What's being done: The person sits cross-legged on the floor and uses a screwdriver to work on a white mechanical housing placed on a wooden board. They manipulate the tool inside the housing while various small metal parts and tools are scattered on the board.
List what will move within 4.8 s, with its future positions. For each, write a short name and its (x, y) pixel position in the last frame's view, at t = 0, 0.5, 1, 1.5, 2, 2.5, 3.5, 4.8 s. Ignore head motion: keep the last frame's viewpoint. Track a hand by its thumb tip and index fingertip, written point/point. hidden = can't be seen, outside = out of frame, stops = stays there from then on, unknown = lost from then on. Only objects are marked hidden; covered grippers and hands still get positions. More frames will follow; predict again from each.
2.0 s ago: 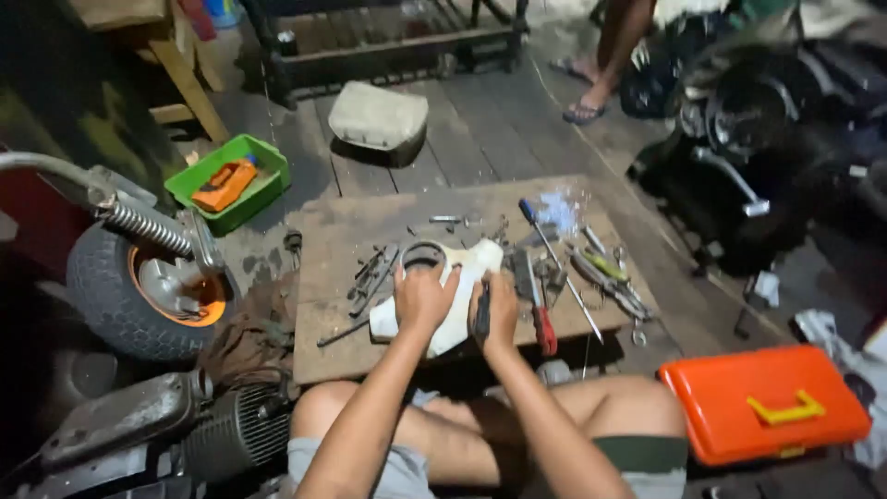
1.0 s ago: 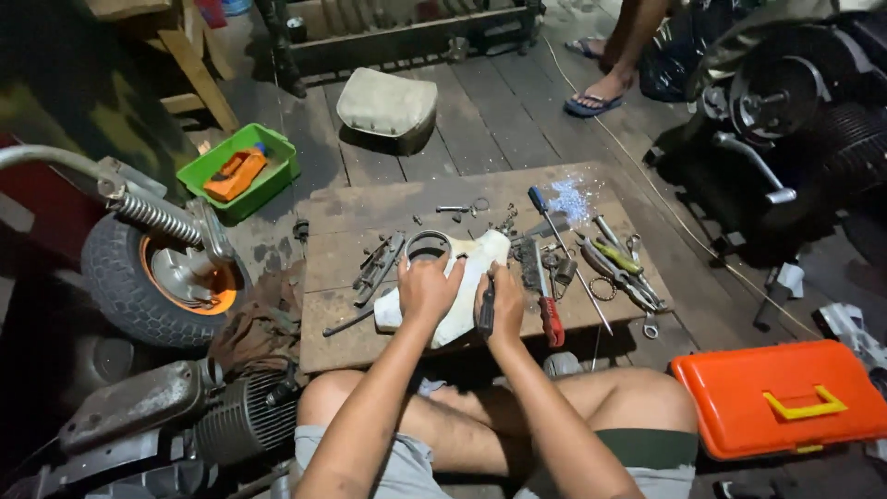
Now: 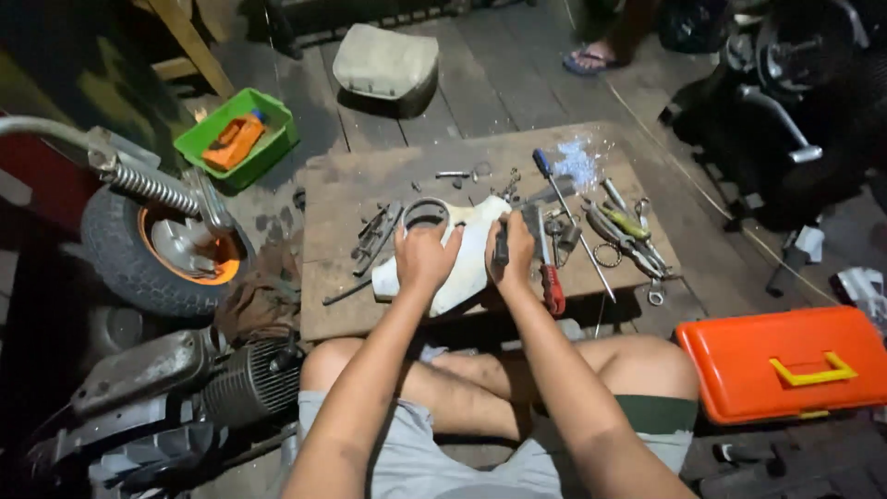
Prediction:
black-handled hand tool: (500, 248) (482, 262) (490, 231) (492, 247) (498, 242) (504, 224) (508, 227) (511, 250)
right hand: (496, 222)/(500, 219) (482, 229)/(488, 226) (489, 208)/(496, 207) (489, 222)/(493, 222) (494, 216)/(499, 215) (500, 203)/(502, 204) (505, 208)/(510, 209) (500, 220)/(505, 217)

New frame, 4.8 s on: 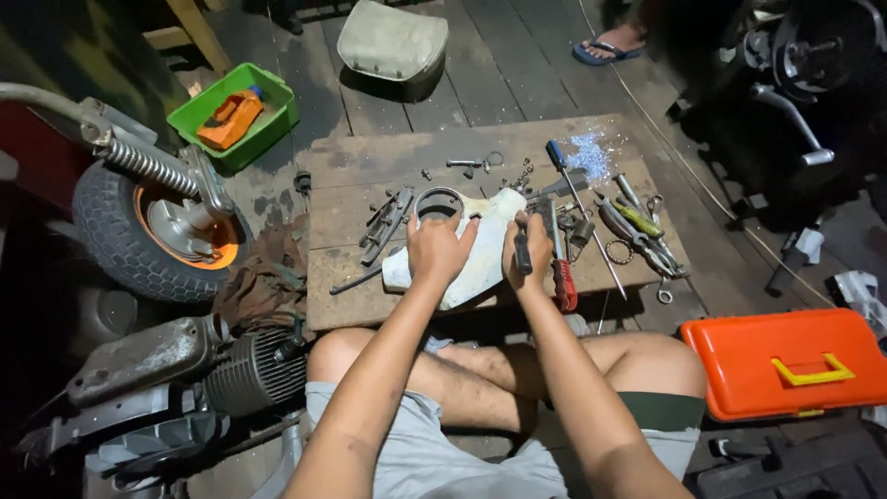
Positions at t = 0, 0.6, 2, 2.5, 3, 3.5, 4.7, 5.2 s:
black-handled hand tool: (523, 251) (544, 240) (504, 250) (510, 241) (510, 223) (497, 235) (487, 234) (491, 232)
right hand: (514, 220)/(518, 217) (524, 220)/(526, 222) (502, 222)/(507, 224) (511, 212)/(512, 217) (510, 202)/(515, 206) (498, 210)/(503, 218) (496, 205)/(501, 211) (500, 205)/(506, 210)

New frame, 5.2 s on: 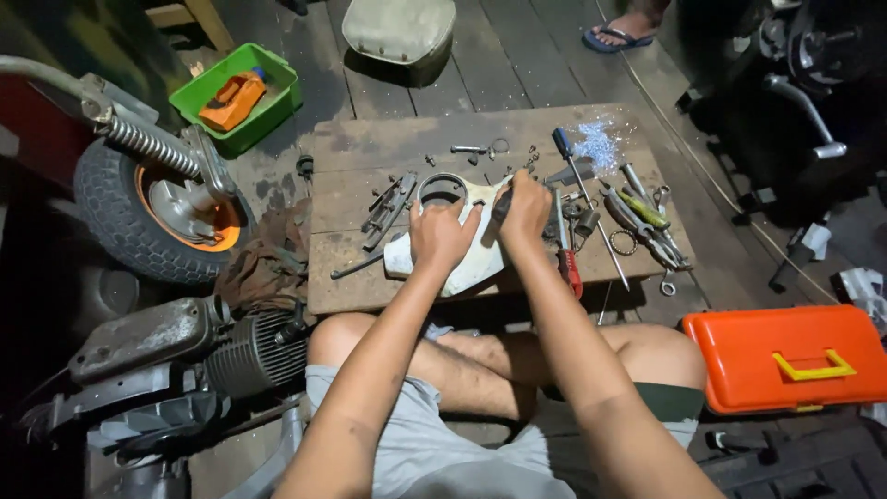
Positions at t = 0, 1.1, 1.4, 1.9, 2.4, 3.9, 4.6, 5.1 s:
black-handled hand tool: (496, 218) (522, 228) (522, 231) (522, 244) (519, 241) (512, 234) (510, 235) (520, 223)
right hand: (507, 190)/(512, 196) (509, 202)/(512, 199) (506, 204)/(511, 199) (505, 213)/(509, 208) (506, 210)/(510, 205) stops

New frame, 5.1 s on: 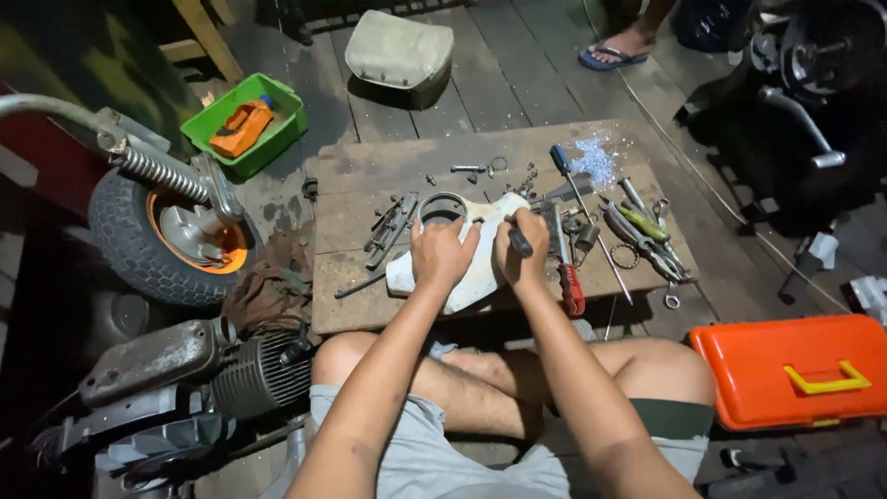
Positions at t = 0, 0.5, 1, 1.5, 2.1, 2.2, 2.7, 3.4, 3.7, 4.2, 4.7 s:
black-handled hand tool: (518, 240) (516, 235) (517, 233) (512, 237) (503, 250) (507, 241) (505, 245) (503, 248) (505, 244) (511, 237) (499, 249)

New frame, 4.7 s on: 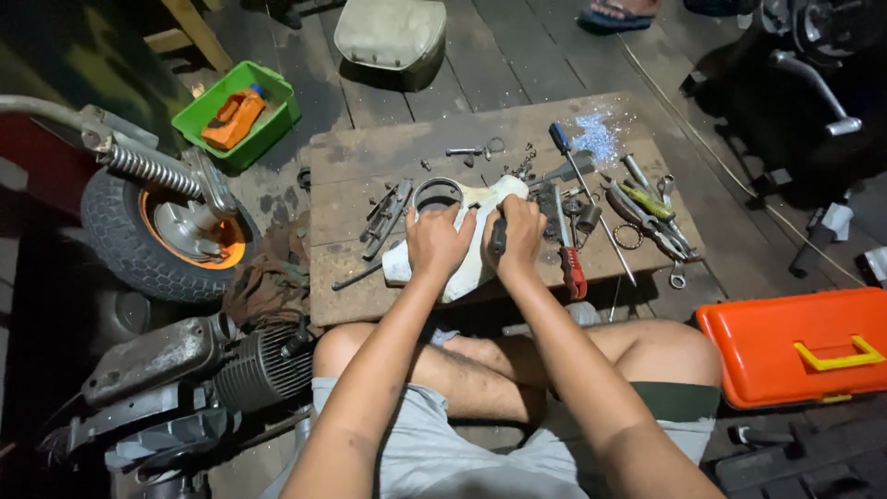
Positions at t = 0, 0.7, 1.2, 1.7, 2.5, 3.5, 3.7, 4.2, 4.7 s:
black-handled hand tool: (498, 236) (501, 250) (504, 251) (504, 250) (476, 282) (471, 311) (484, 270) (474, 309) (489, 276)
right hand: (494, 212)/(499, 215) (500, 218)/(503, 213) (502, 221)/(502, 214) (502, 219)/(503, 214) (477, 237)/(477, 236) (469, 257)/(470, 259) (491, 228)/(492, 232) (480, 254)/(480, 254) (496, 232)/(496, 230)

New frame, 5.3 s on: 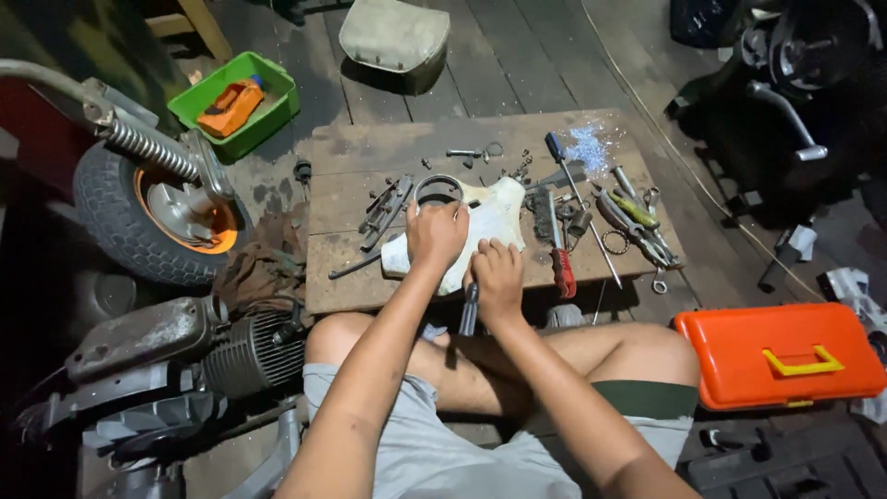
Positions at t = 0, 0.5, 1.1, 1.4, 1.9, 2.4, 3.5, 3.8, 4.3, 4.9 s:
black-handled hand tool: (470, 308) (484, 277) (474, 310) (470, 310) (485, 298) (484, 283) (474, 291) (494, 264) (471, 302) (489, 279)
right hand: (470, 260)/(474, 259) (486, 227)/(488, 231) (473, 258)/(475, 257) (473, 252)/(472, 264) (482, 238)/(480, 248) (492, 230)/(490, 232) (475, 238)/(477, 240) (497, 224)/(497, 225) (461, 253)/(464, 249) (493, 226)/(490, 234)

